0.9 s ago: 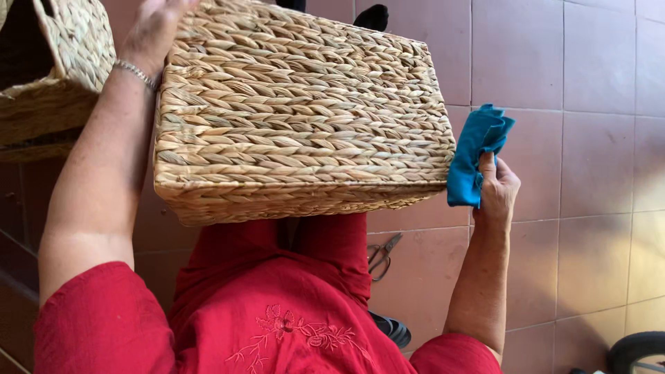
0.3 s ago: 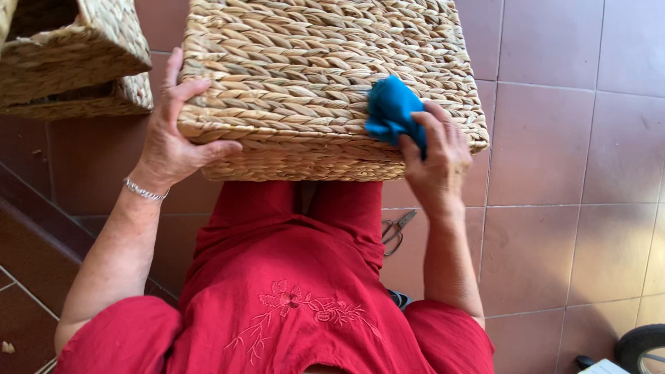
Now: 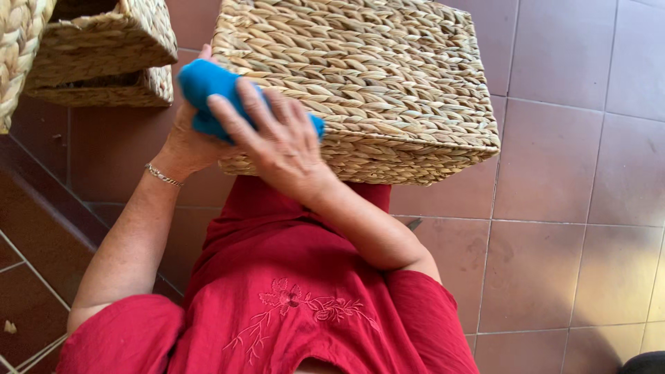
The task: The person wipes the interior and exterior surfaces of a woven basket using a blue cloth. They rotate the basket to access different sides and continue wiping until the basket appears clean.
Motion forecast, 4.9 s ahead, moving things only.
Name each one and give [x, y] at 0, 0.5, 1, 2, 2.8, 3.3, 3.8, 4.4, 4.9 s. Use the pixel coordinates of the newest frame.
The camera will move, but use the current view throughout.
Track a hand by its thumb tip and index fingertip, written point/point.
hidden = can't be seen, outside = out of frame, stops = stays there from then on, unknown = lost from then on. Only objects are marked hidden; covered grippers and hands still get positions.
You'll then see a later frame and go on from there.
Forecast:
woven rectangular basket: [351, 85] [346, 85] [351, 68] [351, 74] [339, 92] [342, 87] [373, 46] [377, 7] [368, 10]
blue cloth: [223, 99] [473, 124] [232, 73] [282, 76] [490, 128] [500, 125] [561, 25] outside [541, 12]
left hand: [256, 146]/[209, 56] [262, 146]/[222, 69] [267, 115]/[210, 24] [265, 114]/[229, 25] [256, 134]/[217, 61] [255, 129]/[238, 94] [258, 59]/outside [265, 13]/outside [271, 4]/outside
right hand: [258, 131]/[229, 98] [461, 150]/[481, 124] [265, 111]/[242, 76] [308, 107]/[293, 68] [479, 140]/[513, 120] [495, 131]/[528, 112] [552, 35]/outside outside [522, 28]/outside

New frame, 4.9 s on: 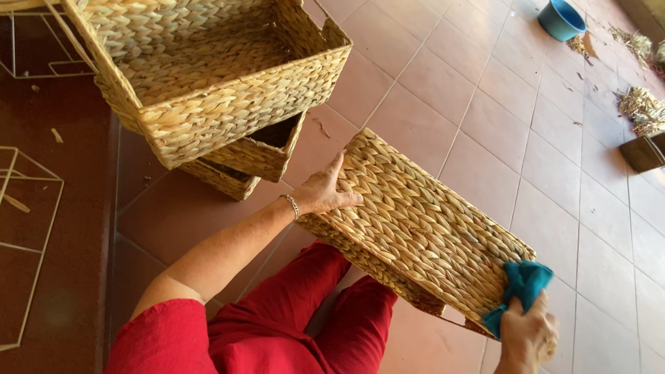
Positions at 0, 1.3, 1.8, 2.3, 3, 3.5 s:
woven rectangular basket: [416, 235] [416, 254] [392, 276] [356, 279] [333, 252] [325, 252]
blue cloth: [521, 290] [516, 355] outside outside [445, 321] outside
left hand: [361, 202]/[339, 146] [333, 209]/[327, 169] [301, 234]/[305, 203] [294, 209]/[286, 189] [261, 186]/[257, 170] [288, 186]/[261, 167]
right hand: [507, 293]/[538, 284] [506, 341]/[517, 336] unknown

